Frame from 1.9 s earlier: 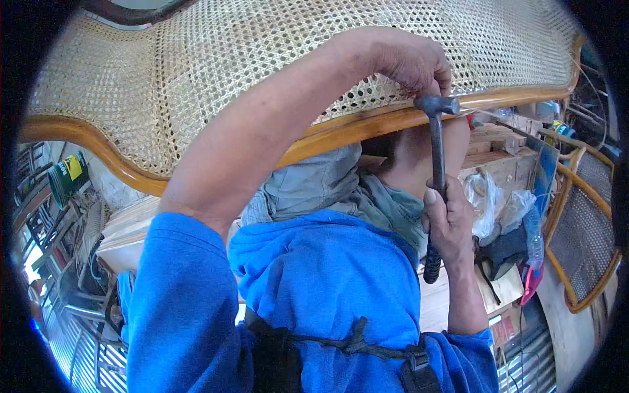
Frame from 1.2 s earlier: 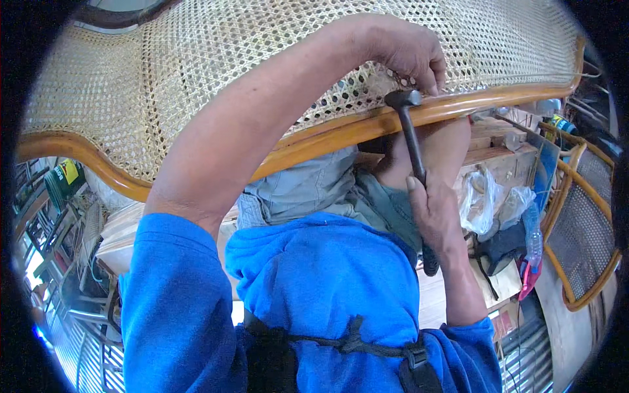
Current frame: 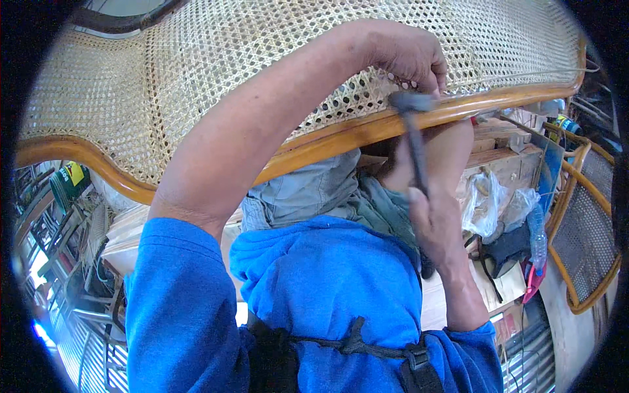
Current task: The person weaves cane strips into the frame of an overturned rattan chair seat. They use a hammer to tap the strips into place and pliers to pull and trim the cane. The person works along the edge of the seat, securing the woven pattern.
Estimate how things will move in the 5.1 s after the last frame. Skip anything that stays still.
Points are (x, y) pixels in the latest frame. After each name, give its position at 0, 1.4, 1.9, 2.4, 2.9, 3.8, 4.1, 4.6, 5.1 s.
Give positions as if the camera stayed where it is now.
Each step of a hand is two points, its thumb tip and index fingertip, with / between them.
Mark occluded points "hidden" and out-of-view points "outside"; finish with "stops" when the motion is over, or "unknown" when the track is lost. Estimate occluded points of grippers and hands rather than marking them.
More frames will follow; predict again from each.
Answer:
hammer with black wrapped grip: (421, 181) (336, 202) stops
long thin cane strip: (482, 92) hidden hidden hidden hidden hidden hidden (490, 86) (477, 58)
short cane piece: hidden hidden hidden (491, 232) (463, 196) (452, 200) (443, 189) hidden hidden
left hand: (436, 99)/(430, 93) (419, 52)/(403, 40) (400, 53)/(389, 47) (471, 180)/(470, 176) (460, 196)/(457, 200) (446, 202)/(442, 201) (436, 191)/(433, 181) (437, 92)/(435, 82) (417, 73)/(421, 70)
right hand: (412, 192)/(420, 186) (483, 220)/(484, 214) (471, 212)/(470, 212) (499, 224)/(498, 219) (473, 202)/(472, 190) (469, 202)/(460, 196) (456, 192)/(450, 186) (408, 111)/(409, 103) (383, 93)/(388, 83)

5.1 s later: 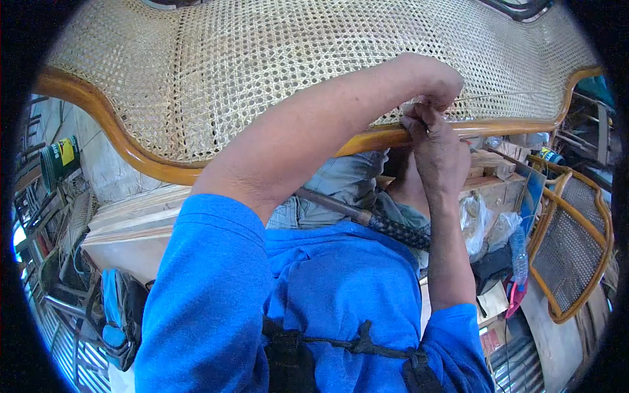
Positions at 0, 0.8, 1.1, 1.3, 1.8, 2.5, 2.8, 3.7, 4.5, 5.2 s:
hammer with black wrapped grip: (358, 215) (358, 215) (358, 215) (358, 215) (358, 215) (358, 215) (358, 215) (455, 201) (436, 190) (423, 192)
long thin cane strip: (484, 99) (490, 142) (501, 162) (501, 162) (502, 161) (486, 131) (484, 135) stops
left hand: (430, 106)/(433, 104) (443, 126)/(444, 125) (448, 134)/(448, 131) (449, 136)/(453, 132) (451, 133)/(454, 130) (444, 94)/(433, 85) (385, 109)/(382, 102) (390, 119)/(392, 113) (368, 107)/(378, 95) (360, 103)/(370, 92)
right hand: (408, 119)/(412, 111) (417, 126)/(415, 118) (421, 133)/(425, 121) (419, 129)/(420, 115) (417, 135)/(417, 123) (401, 124)/(400, 118) (392, 199)/(400, 181) (436, 223)/(449, 209) (427, 200)/(430, 206) (418, 204)/(423, 206)

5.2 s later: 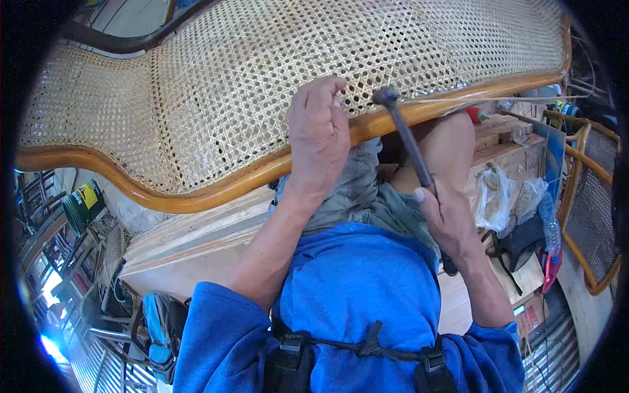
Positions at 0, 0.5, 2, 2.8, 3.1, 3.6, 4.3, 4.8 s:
hammer with black wrapped grip: (424, 177) (370, 227) (362, 215) stops
long thin cane strip: (482, 99) (482, 99) (482, 99) (482, 99) (482, 99) (482, 99) (482, 99) (459, 48)
bunch of short cane pieces: hidden hidden (505, 222) (465, 198) (466, 209) hidden hidden hidden
left hand: (330, 99)/(338, 83) (287, 88)/(294, 76) (481, 157)/(487, 181) (466, 166)/(469, 185) (477, 184)/(472, 200) (460, 189)/(456, 182) (429, 93)/(427, 86) (423, 80)/(420, 76)
right hand: (419, 191)/(428, 191) (376, 236)/(383, 223) (507, 218)/(505, 216) (490, 185)/(488, 178) (491, 186)/(489, 178) (478, 189)/(473, 183) (418, 114)/(418, 107) (405, 102)/(406, 95)

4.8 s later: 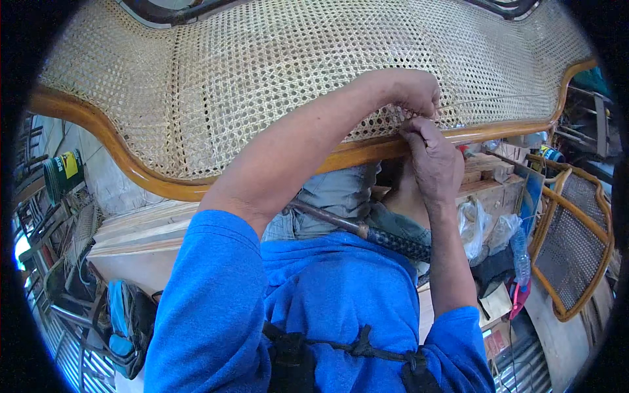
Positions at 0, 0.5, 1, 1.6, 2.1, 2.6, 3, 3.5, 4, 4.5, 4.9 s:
long thin cane strip: (472, 101) (467, 124) (484, 155) (494, 173) (490, 141) (492, 141) (482, 143) (489, 147) (487, 158) (486, 143) (484, 136)
left hand: (428, 118)/(425, 114) (426, 120)/(423, 115) (429, 138)/(423, 134) (441, 142)/(439, 141) (437, 130)/(435, 129) (442, 129)/(438, 123) (394, 86)/(384, 88) (334, 116)/(338, 114) (332, 115)/(338, 113) (332, 116)/(336, 114) (372, 134)/(370, 128)
right hand: (412, 136)/(413, 129) (403, 133)/(404, 128) (404, 135)/(403, 125) (415, 139)/(415, 126) (410, 136)/(409, 131) (409, 132)/(405, 126) (409, 140)/(406, 131) (411, 143)/(407, 134) (411, 138)/(406, 132) (410, 137)/(403, 132) (396, 212)/(398, 203)

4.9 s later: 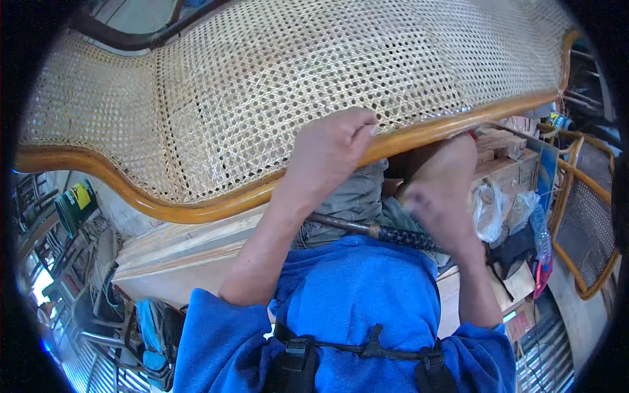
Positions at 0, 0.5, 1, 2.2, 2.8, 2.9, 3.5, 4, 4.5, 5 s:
hammer with black wrapped grip: (370, 230) (435, 245) (445, 195) (438, 194) (377, 232) stops
bunch of short cane pieces: hidden hidden hidden hidden (395, 160) (397, 164) (410, 171) hidden hidden hidden
left hand: (372, 132)/(369, 125) (396, 101)/(379, 99) (461, 93)/(439, 91) (432, 73)/(408, 71) (342, 91)/(418, 117) (346, 103)/(424, 127) (343, 116)/(433, 135) (425, 170)/(432, 189) (428, 186)/(421, 177) (452, 116)/(444, 109)
right hand: (408, 209)/(409, 198) (435, 266)/(433, 250) (443, 213)/(451, 199) (429, 216)/(437, 208) (422, 218)/(424, 206) (450, 199)/(451, 189) (412, 190)/(411, 170) (438, 184)/(440, 177) (443, 187)/(437, 179) (428, 131)/(429, 123)

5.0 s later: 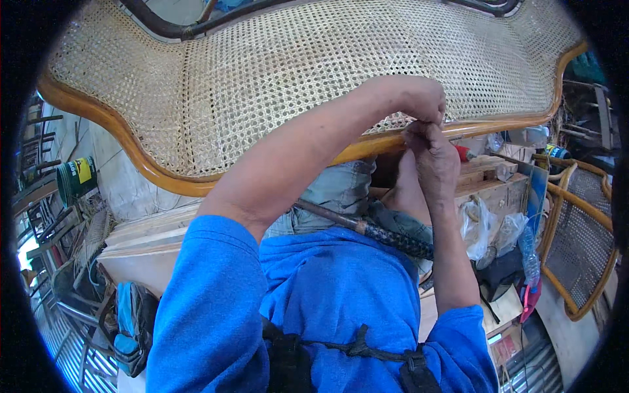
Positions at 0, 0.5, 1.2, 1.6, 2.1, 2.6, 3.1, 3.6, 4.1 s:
hammer with black wrapped grip: (358, 225) (358, 225) (358, 225) (358, 225) (358, 225) (358, 225) (435, 199) (433, 187) (422, 192)
long thin cane strip: hidden hidden (462, 128) (478, 154) (485, 148) (478, 125) (474, 120) (469, 120) (465, 120)
left hand: (437, 126)/(431, 121) (424, 107)/(421, 104) (431, 118)/(431, 116) (433, 133)/(434, 131) (434, 131)/(436, 130) (436, 121)/(441, 118) (433, 127)/(434, 120) stops
right hand: (415, 139)/(416, 132) (408, 132)/(410, 126) (397, 130)/(398, 120) (400, 133)/(402, 125) (406, 139)/(405, 130) (390, 175)/(394, 159) (432, 216)/(437, 211) (427, 209)/(434, 203) (416, 208)/(427, 204)

